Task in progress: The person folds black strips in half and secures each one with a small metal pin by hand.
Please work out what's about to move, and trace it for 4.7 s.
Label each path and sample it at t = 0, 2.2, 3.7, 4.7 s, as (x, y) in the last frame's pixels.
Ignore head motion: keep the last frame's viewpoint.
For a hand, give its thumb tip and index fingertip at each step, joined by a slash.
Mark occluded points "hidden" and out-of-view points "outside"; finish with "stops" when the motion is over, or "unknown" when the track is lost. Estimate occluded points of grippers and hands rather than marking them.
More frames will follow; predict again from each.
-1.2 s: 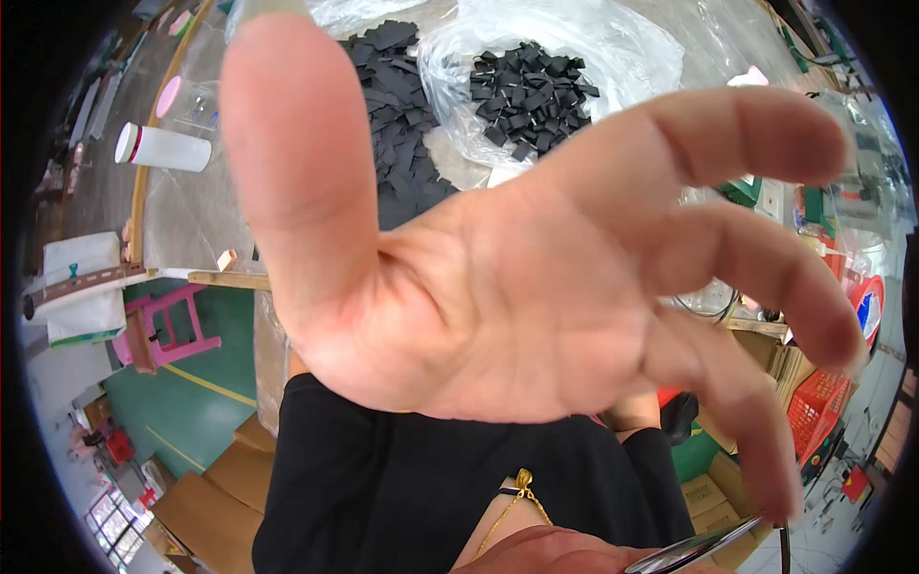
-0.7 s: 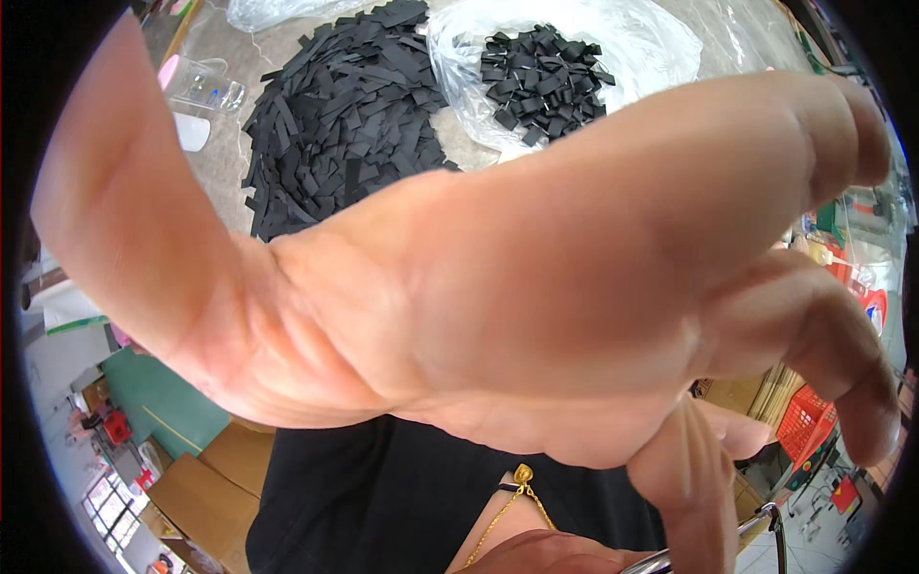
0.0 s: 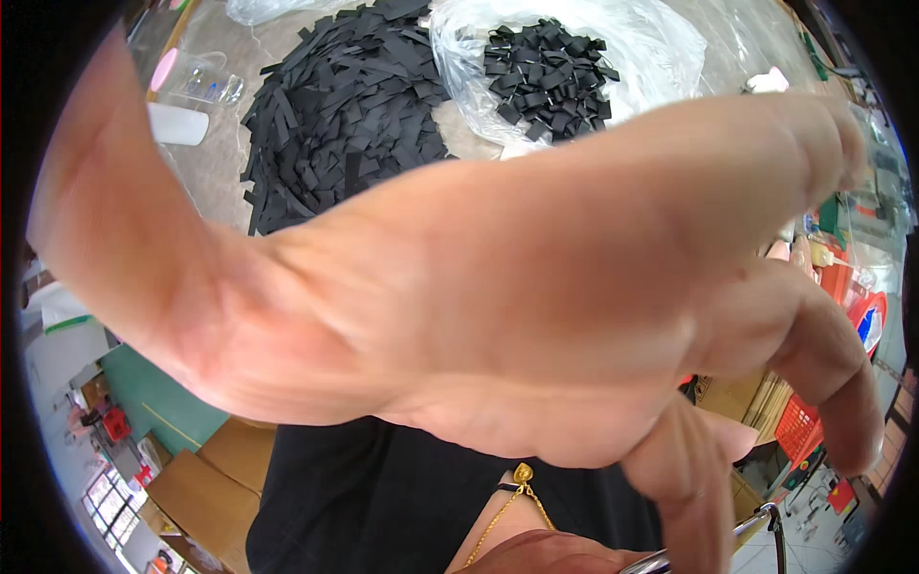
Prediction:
left hand: (443, 215)/(576, 175) (269, 73)/(308, 9) (528, 228)/(526, 223) (539, 219)/(541, 215)
right hand: (600, 200)/(586, 194) (550, 214)/(558, 215) (562, 201)/(562, 198) (556, 213)/(551, 212)

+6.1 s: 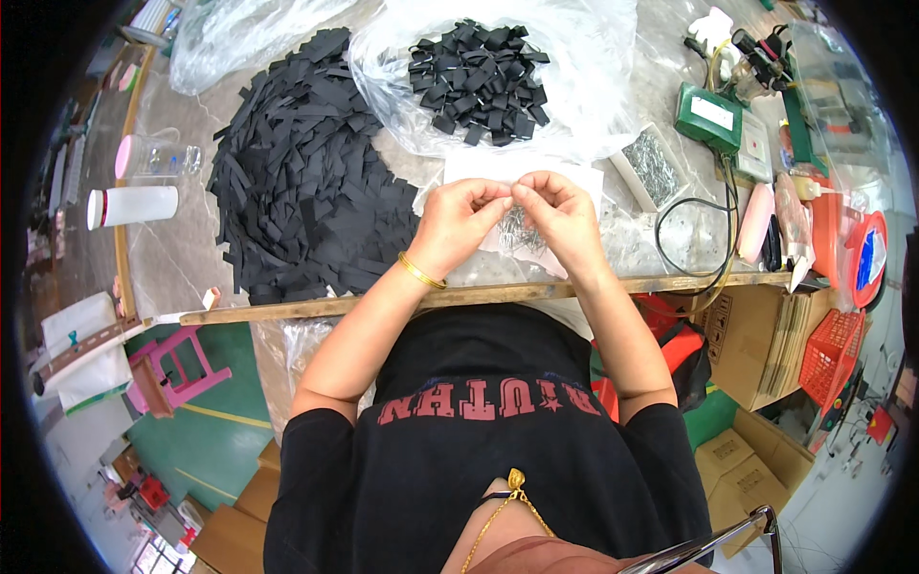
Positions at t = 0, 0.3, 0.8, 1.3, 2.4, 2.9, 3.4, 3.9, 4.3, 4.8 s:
small metal pin: (511, 187) (569, 218) (528, 199) (500, 179) (458, 214) (448, 224) (439, 231) (373, 192) (361, 216) hidden
black fabric strip: hidden hidden hidden hidden hidden hidden (340, 193) (367, 210) (354, 212) (369, 216)
left hand: (506, 206)/(505, 193) (481, 281)/(483, 244) (502, 231)/(508, 219) (491, 192)/(503, 191) (361, 223)/(358, 217) (357, 235)/(352, 222) (344, 201)/(338, 197) (361, 224)/(358, 211) (354, 225)/(344, 205) (355, 194)/(356, 189)
right hand: (520, 190)/(518, 191) (582, 223)/(584, 219) (538, 209)/(536, 200) (514, 185)/(506, 178) (472, 214)/(469, 211) (462, 222)/(461, 221) (454, 230)/(451, 227) (384, 194)/(383, 191) (369, 212)/(371, 212) (413, 225)/(407, 220)

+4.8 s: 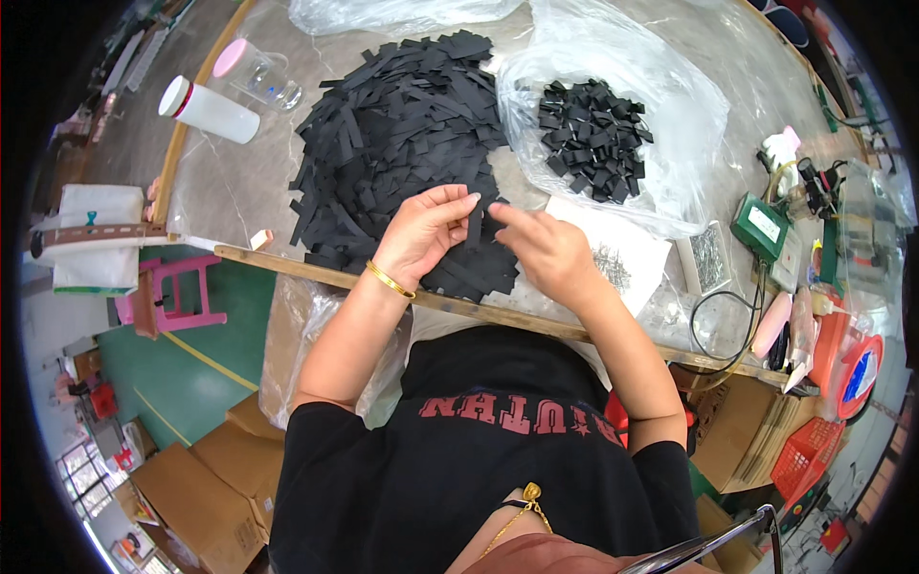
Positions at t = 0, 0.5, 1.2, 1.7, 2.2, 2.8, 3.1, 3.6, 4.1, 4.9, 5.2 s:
black fabric strip: (475, 221) (511, 211) (513, 218) (528, 200) (524, 200) (527, 206) stops
left hand: (471, 197)/(470, 192) (499, 210)/(504, 201) (505, 214)/(508, 205) (520, 197)/(527, 194) (518, 199)/(519, 191) (519, 206)/(522, 198) stops
right hand: (513, 244)/(512, 238) (519, 229)/(520, 225) (541, 213)/(540, 206) (540, 201)/(543, 196) (537, 213)/(530, 212) (536, 215)/(533, 216) (542, 218)/(538, 217) stops

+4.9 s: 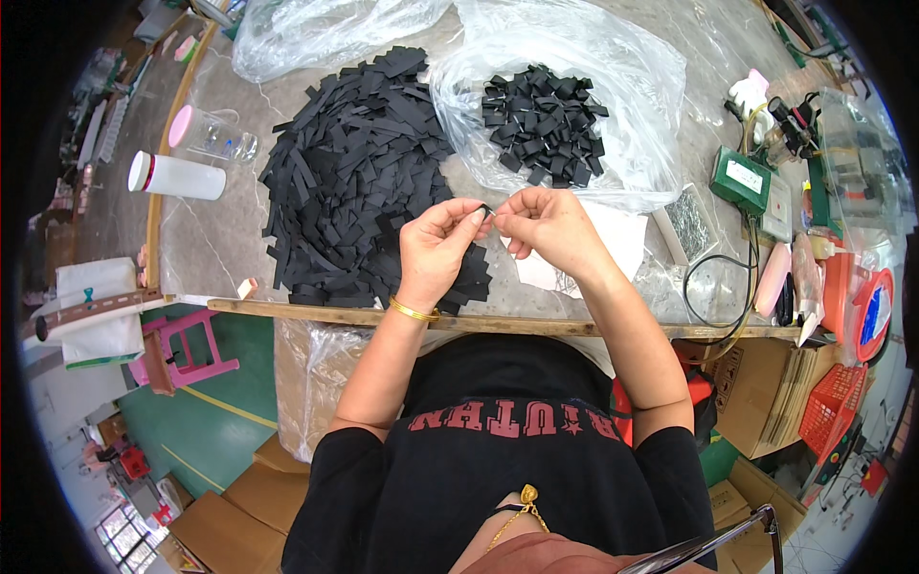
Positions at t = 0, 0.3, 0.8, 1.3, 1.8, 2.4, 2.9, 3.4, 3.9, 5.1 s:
black fabric strip: (486, 213) (486, 213) (483, 211) (481, 215) (486, 217) (488, 219) (486, 216) (492, 218) (493, 216) (557, 115)
right hand: (501, 216)/(500, 220) (499, 217)/(499, 221) (495, 214)/(495, 213) (497, 218)/(496, 215) (501, 218)/(497, 216) (504, 221)/(497, 216) (508, 220)/(501, 217) (513, 210)/(505, 221) (508, 211)/(503, 218) (609, 199)/(605, 194)

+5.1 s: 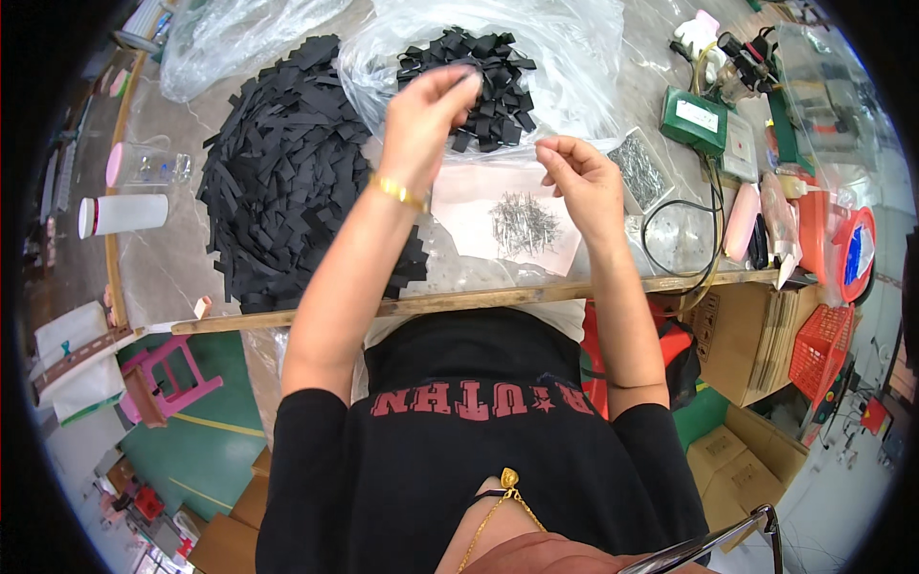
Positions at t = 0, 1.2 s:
left hand: (476, 84)/(470, 77) (445, 200)/(443, 191)
right hand: (541, 154)/(537, 150) (474, 224)/(479, 220)

